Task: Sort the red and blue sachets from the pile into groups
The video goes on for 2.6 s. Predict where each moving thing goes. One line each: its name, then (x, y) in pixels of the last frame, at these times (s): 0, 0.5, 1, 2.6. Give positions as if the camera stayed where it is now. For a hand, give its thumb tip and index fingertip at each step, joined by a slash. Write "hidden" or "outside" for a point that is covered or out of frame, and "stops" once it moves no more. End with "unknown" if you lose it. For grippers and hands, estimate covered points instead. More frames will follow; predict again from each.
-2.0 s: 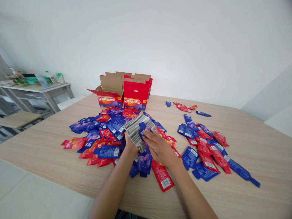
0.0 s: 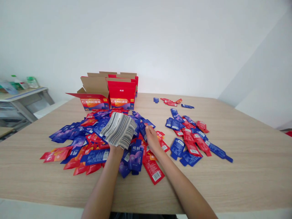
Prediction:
thick stack of sachets: hidden (127, 131) (131, 132) (132, 134)
blue sachet: (177, 148) (177, 148) (176, 152) (136, 130)
right hand: (146, 125)/(143, 122) (145, 133)/(142, 127) (169, 137)/(171, 135) (139, 139)/(133, 138)

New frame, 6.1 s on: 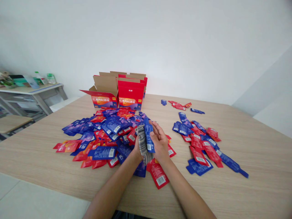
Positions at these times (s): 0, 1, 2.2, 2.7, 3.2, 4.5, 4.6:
thick stack of sachets: (143, 142) (138, 133) (137, 130) (146, 133) hidden (144, 135) (144, 136)
blue sachet: (150, 137) (138, 135) (137, 135) (138, 137) (134, 131) hidden hidden
red sachet: (196, 142) (196, 142) (196, 142) (196, 142) (196, 142) (188, 135) (189, 134)
left hand: (145, 131)/(150, 129) (133, 129)/(138, 126) unknown
right hand: (152, 132)/(152, 122) (141, 141)/(134, 137) (136, 146)/(135, 133) (141, 142)/(144, 129) (141, 139)/(137, 133) (182, 138)/(183, 136) (185, 137)/(183, 135)

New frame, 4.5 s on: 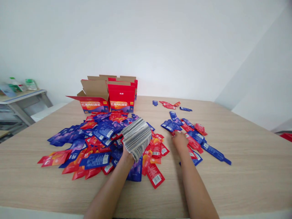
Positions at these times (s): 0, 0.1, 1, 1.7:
red sachet: (178, 133) (179, 132) (142, 131) (140, 141)
right hand: (174, 136)/(174, 134) (176, 135)/(175, 133) (153, 128)/(151, 128) (183, 130)/(182, 126)

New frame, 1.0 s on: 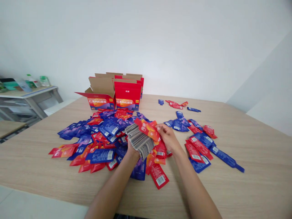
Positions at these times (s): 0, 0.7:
red sachet: (147, 130) (145, 139)
right hand: (158, 127)/(156, 127) (190, 131)/(190, 127)

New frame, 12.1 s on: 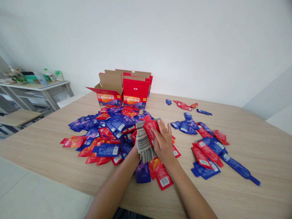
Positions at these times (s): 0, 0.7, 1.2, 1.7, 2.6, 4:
thick stack of sachets: (144, 142) (142, 129) (139, 130) (123, 125) (141, 133) (141, 135)
red sachet: (151, 131) (140, 135) (154, 125) (147, 131) hidden hidden
red sachet: (210, 153) (210, 153) (210, 153) (210, 153) hidden (150, 131)
red sachet: (201, 156) (201, 156) (201, 156) (201, 156) (192, 145) (187, 154)
right hand: (157, 137)/(149, 128) (138, 149)/(140, 132) (154, 134)/(155, 124) (149, 133)/(148, 132) (186, 142)/(190, 140) (151, 139)/(151, 128)

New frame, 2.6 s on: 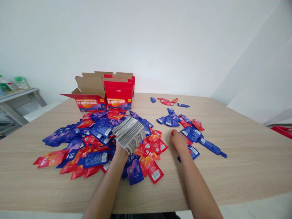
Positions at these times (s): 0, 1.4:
red sachet: (176, 137) (171, 145)
right hand: (171, 135)/(174, 132) (138, 139)/(137, 128)

